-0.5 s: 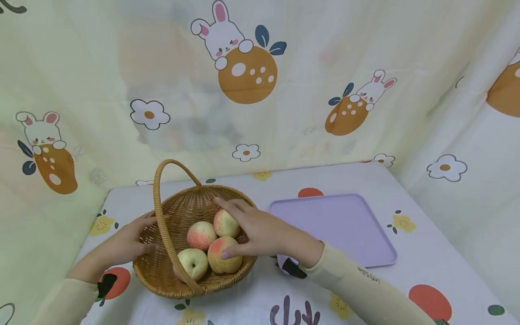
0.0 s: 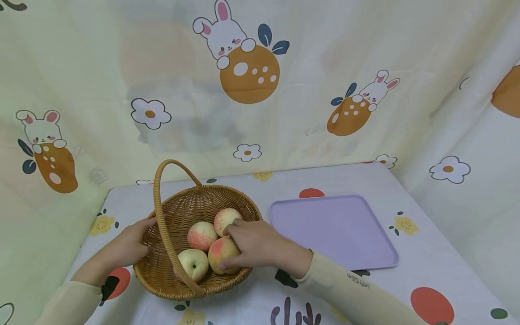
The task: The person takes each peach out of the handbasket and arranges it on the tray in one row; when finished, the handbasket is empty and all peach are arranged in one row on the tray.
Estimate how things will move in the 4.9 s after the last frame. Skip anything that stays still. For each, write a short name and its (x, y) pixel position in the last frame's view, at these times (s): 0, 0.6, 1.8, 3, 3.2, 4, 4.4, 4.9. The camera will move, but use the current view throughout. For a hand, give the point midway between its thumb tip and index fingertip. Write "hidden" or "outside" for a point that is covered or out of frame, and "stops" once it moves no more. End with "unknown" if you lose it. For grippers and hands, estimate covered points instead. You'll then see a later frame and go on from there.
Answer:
yellow-orange peach: (224, 255) (223, 259) (281, 188) (290, 230) stops
red and cream peach: (228, 222) (228, 222) (228, 222) (228, 222) (228, 222) (228, 222) (225, 224) (223, 242)
right hand: (233, 249) (232, 258) (285, 187) (292, 229) (291, 228) (228, 215) (230, 225) (227, 241)

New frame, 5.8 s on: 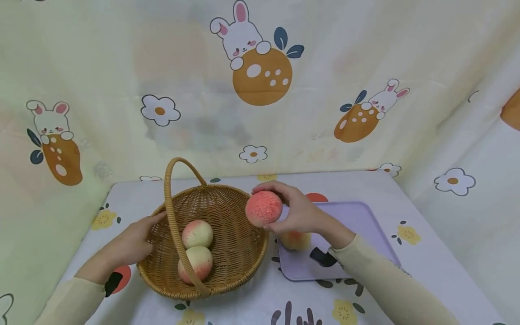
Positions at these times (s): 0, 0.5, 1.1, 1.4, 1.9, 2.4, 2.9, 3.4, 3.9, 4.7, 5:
red and cream peach: (263, 209) (315, 209) (326, 233) stops
pink and cream peach: (196, 264) (196, 264) (196, 264) (196, 264) (196, 264) (196, 264) (196, 264) (204, 265) (210, 266) (221, 239) (246, 213)
right hand: (268, 208) (318, 206) (331, 228) (329, 231) (314, 209) (249, 211) (211, 252) (210, 264) (216, 264) (230, 238) (254, 210)

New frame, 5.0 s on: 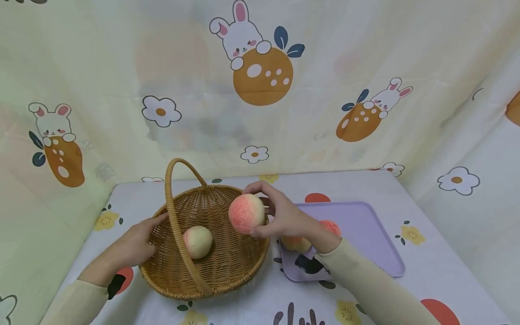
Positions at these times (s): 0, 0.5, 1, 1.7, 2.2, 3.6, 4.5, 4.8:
pink and cream peach: (247, 214) (301, 201) (343, 209) (352, 222) (355, 229) stops
right hand: (255, 210) (303, 196) (345, 201) (352, 210) (356, 223) (248, 205) (217, 240) (217, 244)

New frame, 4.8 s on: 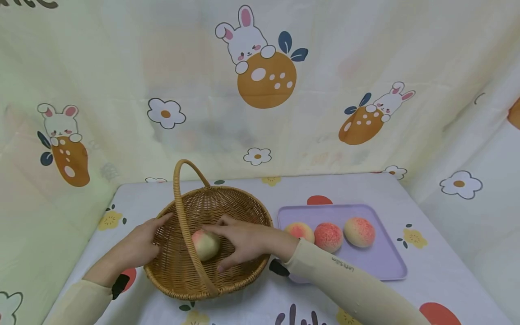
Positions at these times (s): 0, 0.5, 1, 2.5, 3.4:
pink and cream peach: (205, 244) (218, 248) (221, 257) (382, 199) (384, 231)
right hand: (220, 245) (227, 250) (228, 255) (386, 192) (385, 222)

